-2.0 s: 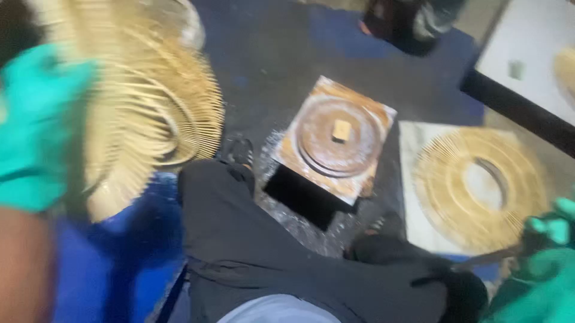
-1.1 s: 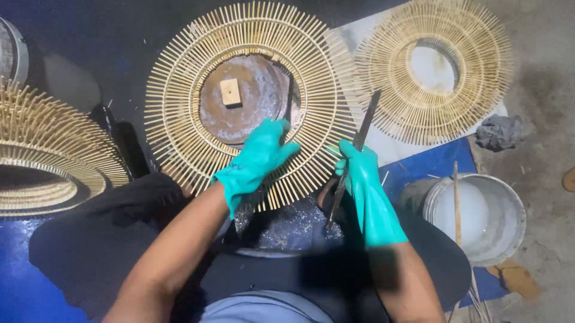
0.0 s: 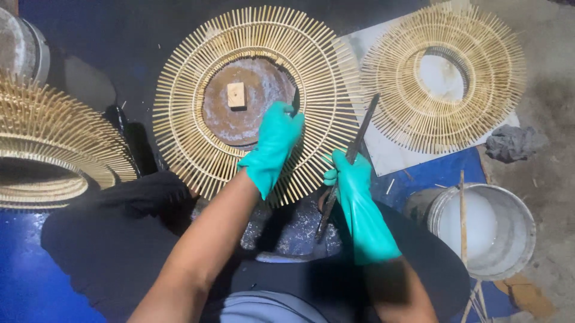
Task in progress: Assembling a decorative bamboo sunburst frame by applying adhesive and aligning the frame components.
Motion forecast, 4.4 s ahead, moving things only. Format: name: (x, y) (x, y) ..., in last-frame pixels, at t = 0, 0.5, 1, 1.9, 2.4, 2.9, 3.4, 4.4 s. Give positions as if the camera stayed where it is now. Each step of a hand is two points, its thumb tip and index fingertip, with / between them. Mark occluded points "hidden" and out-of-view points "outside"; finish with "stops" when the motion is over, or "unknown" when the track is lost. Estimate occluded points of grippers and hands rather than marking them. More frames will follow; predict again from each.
bamboo sunburst ring frame: (252, 102) (266, 118) (263, 128) (248, 119) (240, 113) (239, 118) (237, 114) (114, 5)
long dark metal knife: (350, 161) (364, 169) (360, 169) (353, 168) (347, 154) (345, 155) (345, 165) hidden
round wooden turntable mold with center block: (247, 101) (247, 101) (247, 101) (247, 101) (203, 114) (188, 113) (180, 163) (180, 163)
left hand: (302, 118)/(298, 117) (305, 133)/(300, 131) (310, 155)/(308, 152) (161, 153)/(147, 154) (164, 160)/(164, 161) (165, 164)/(164, 165) (194, 155)/(157, 145) (165, 10)/outside
right hand: (337, 153)/(337, 152) (344, 180)/(346, 181) unknown

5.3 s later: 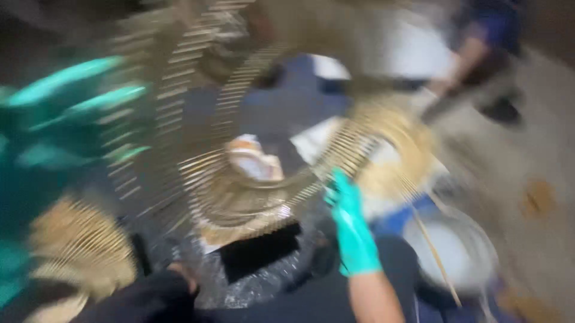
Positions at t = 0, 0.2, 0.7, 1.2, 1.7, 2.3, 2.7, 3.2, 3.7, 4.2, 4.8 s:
bamboo sunburst ring frame: (261, 126) (210, 135) (240, 124) (214, 99) (219, 103) (206, 108) (236, 169) (244, 179) (246, 178) (245, 186) (244, 184)
long dark metal knife: (346, 175) (318, 172) (371, 137) (259, 193) (250, 203) (342, 162) (360, 176) (345, 188) (344, 191) (343, 198) (335, 208)
round wooden turntable mold with center block: (252, 163) (252, 163) (252, 163) (252, 163) (252, 163) (252, 163) (252, 163) (252, 163) (252, 163) (252, 163) (256, 188)
left hand: (221, 94)/(246, 84) (204, 106)/(217, 94) (114, 173)/(102, 159) (128, 178)/(119, 168) (128, 180)/(116, 169) (113, 173)/(97, 176) (209, 233)/(213, 219) (203, 239)/(175, 226) (194, 228)/(170, 222) (242, 188)/(223, 167) (247, 180)/(226, 171)
right hand: (344, 175)/(339, 180) (310, 163)/(312, 170) (351, 133)/(357, 132) (243, 184)/(248, 155) (230, 199)/(227, 173) (326, 157)/(323, 143) (372, 159)/(353, 168) (329, 190)/(336, 190) (328, 190)/(335, 193) (328, 195)/(335, 199) (323, 201)/(329, 208)

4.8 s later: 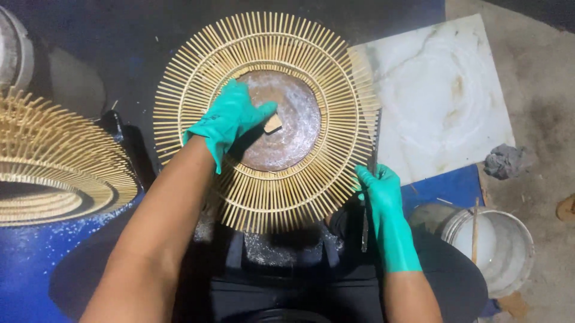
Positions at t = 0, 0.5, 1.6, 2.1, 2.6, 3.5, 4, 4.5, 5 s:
bamboo sunburst ring frame: (268, 119) (269, 122) (272, 120) (270, 123) (269, 115) (275, 119) (271, 113) (271, 105) (281, 112)
long dark metal knife: (370, 179) (398, 161) (376, 149) (363, 161) (393, 165) (370, 156) (436, 193) (493, 225) (502, 228)
round wooden turntable mold with center block: (270, 121) (274, 120) (275, 111) (276, 116) (274, 113) (282, 115) (273, 111) (272, 103) (281, 113)
left hand: (274, 116)/(246, 95) (296, 122)/(280, 75) (320, 135)/(313, 90) (297, 116)/(283, 78) (298, 130)/(301, 89) (311, 125)/(308, 96) (268, 110)/(244, 81) (266, 122)/(232, 99) (259, 124)/(243, 122)
right hand: (359, 167)/(362, 176) (387, 148)/(388, 159) (353, 123)/(372, 122) (353, 138)/(355, 139) (385, 149)/(380, 161) (355, 139)/(369, 140) (527, 149)/(516, 155) (487, 237)/(496, 250) (522, 160)/(532, 161)

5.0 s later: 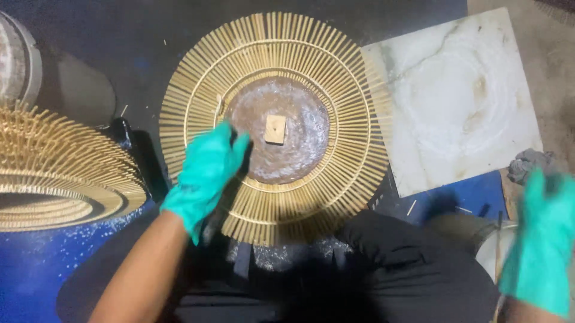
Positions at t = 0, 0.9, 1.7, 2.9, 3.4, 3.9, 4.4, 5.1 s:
bamboo sunburst ring frame: (276, 128) (283, 149) (278, 148) (288, 144) (291, 152) (283, 143) (285, 174) (276, 190)
long dark metal knife: (508, 234) (531, 254) stops
round wooden turntable mold with center block: (276, 130) (280, 157) stops
left hand: (253, 143)/(236, 141) (286, 90)/(285, 87) (239, 94)/(232, 93) (178, 145)/(173, 153) (189, 148)/(190, 153) (306, 193)/(283, 139) (184, 182)/(171, 179) (268, 106)/(260, 104)
right hand: (535, 171)/(546, 172) (298, 91)/(310, 96) (327, 85)/(337, 91) (390, 108)/(401, 112) (394, 122)/(393, 133) (401, 124)/(403, 135) (395, 150)/(396, 162) (282, 104)/(299, 104)

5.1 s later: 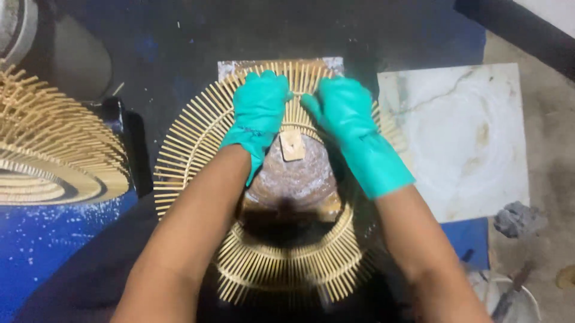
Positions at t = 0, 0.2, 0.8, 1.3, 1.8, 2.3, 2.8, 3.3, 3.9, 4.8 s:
bamboo sunburst ring frame: (283, 184) (284, 180) (281, 180) (290, 192) (307, 181) (292, 194) (291, 186) (291, 178) (306, 140) (322, 121)
round wooden turntable mold with center block: (291, 157) (291, 157) (291, 157) (291, 157) (291, 157) (291, 157) (288, 159) (292, 155) (303, 149) (303, 149)
left hand: (290, 92)/(281, 88) (292, 92)/(279, 86) (292, 85)/(278, 82) (255, 112)/(238, 89) (202, 113)/(195, 109) (286, 102)/(273, 100) (284, 96)/(270, 90) (266, 97)/(252, 100) (188, 105)/(183, 129) (155, 161)/(185, 147)
right hand: (310, 94)/(329, 98) (294, 94)/(313, 97) (296, 86)/(319, 92) (365, 117)/(378, 106) (426, 179)/(414, 187) (290, 105)/(312, 105) (313, 88)/(336, 90) (339, 82)/(360, 85) (416, 184)/(399, 181) (420, 185)/(408, 174)

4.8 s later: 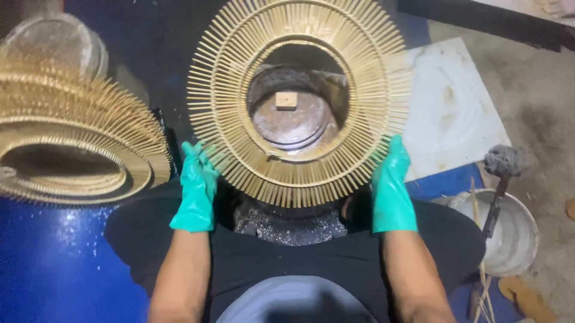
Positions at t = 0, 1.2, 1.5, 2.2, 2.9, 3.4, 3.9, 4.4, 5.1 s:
bamboo sunburst ring frame: (298, 99) (275, 130) (273, 133) (274, 130) (300, 124) (294, 118) (290, 115) (283, 106) (275, 110)
round wooden turntable mold with center block: (288, 109) (288, 109) (288, 109) (288, 109) (288, 109) (288, 109) (288, 109) (288, 109) (275, 106)
left hand: (184, 147)/(206, 140) (264, 91)/(254, 93) (265, 91)/(258, 91) (266, 88)/(262, 87) (230, 86)/(239, 89) (211, 139)/(209, 138) (211, 141)/(208, 142) (216, 132)/(200, 125) (315, 136)/(319, 98)
right hand: (397, 137)/(386, 132) (301, 82)/(314, 85) (270, 93)/(283, 90) (271, 87)/(280, 85) (395, 153)/(390, 159) (396, 127)/(390, 134) (389, 109)/(386, 116) (353, 108)/(369, 108) (341, 117)/(370, 111)

